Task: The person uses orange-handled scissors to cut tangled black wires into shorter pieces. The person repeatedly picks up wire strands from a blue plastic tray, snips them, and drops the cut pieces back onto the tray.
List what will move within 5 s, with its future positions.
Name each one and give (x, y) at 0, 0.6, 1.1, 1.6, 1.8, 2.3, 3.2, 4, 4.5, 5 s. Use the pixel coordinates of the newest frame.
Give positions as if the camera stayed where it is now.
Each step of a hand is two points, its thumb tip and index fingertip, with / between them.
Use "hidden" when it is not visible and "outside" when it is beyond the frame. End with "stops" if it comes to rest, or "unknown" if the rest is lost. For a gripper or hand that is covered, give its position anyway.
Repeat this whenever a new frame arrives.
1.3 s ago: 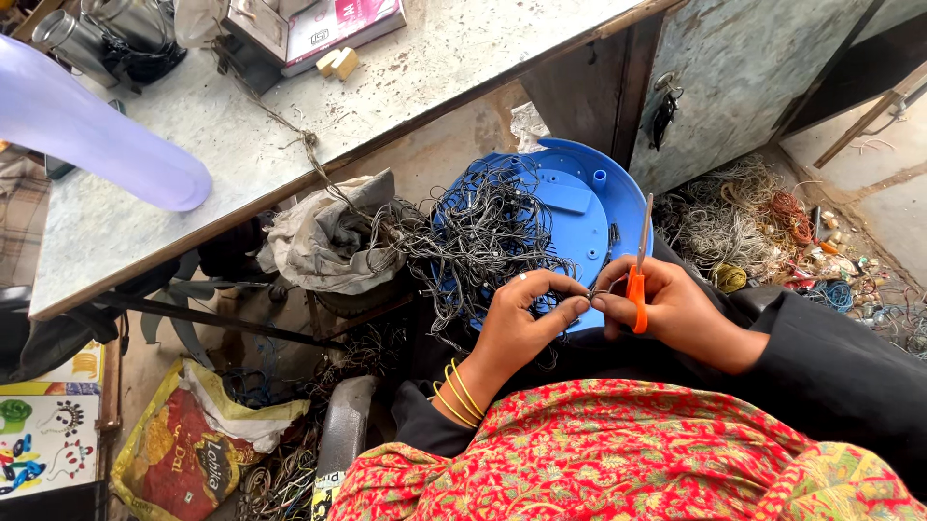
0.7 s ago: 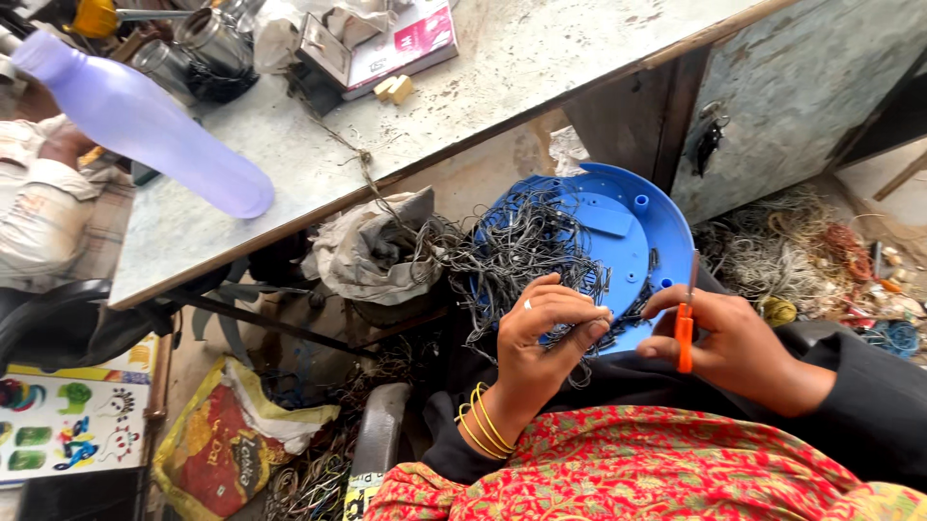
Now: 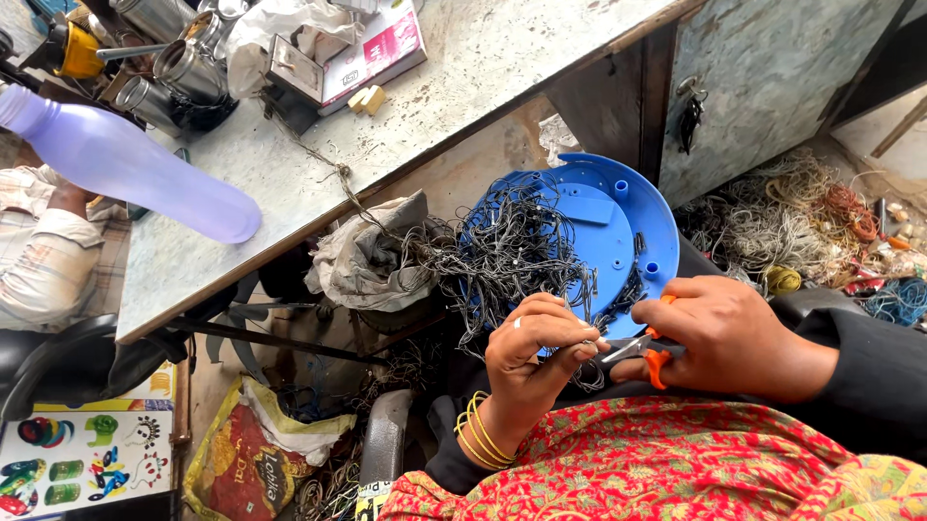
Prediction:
orange-handled scissors: (640, 346) (636, 343) (635, 342) (633, 337) (633, 335) (633, 338) (635, 322) (635, 334) stops
thin black wire strand: (597, 353) (601, 355) (605, 353) (598, 344) (599, 341) (604, 342) (606, 334) (601, 329) stops
left hand: (598, 348)/(589, 338) (610, 358)/(598, 347) (612, 355)/(599, 347) (608, 345)/(596, 338) (608, 341)/(596, 335) (613, 344)/(605, 334) (611, 337)/(604, 328) stops

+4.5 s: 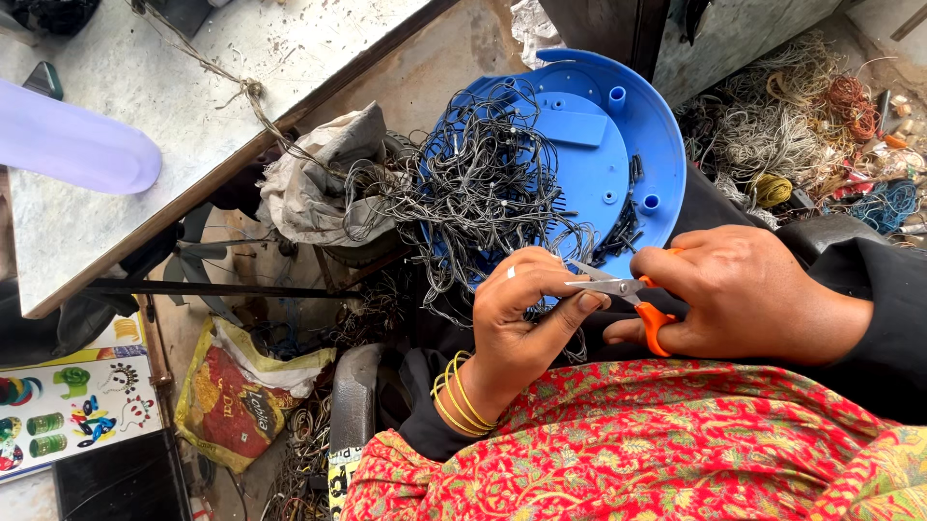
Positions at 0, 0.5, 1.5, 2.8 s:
orange-handled scissors: (630, 289) (629, 288) (639, 281) (656, 238)
thin black wire strand: (594, 291) (594, 289) (587, 283) (557, 322)
left hand: (599, 295)/(588, 292) (601, 293)/(589, 288) (586, 286)/(589, 285) (517, 247)/(516, 206)
right hand: (612, 345)/(648, 281) (613, 345)/(654, 284) (624, 364)/(651, 312) (625, 304)/(634, 253)

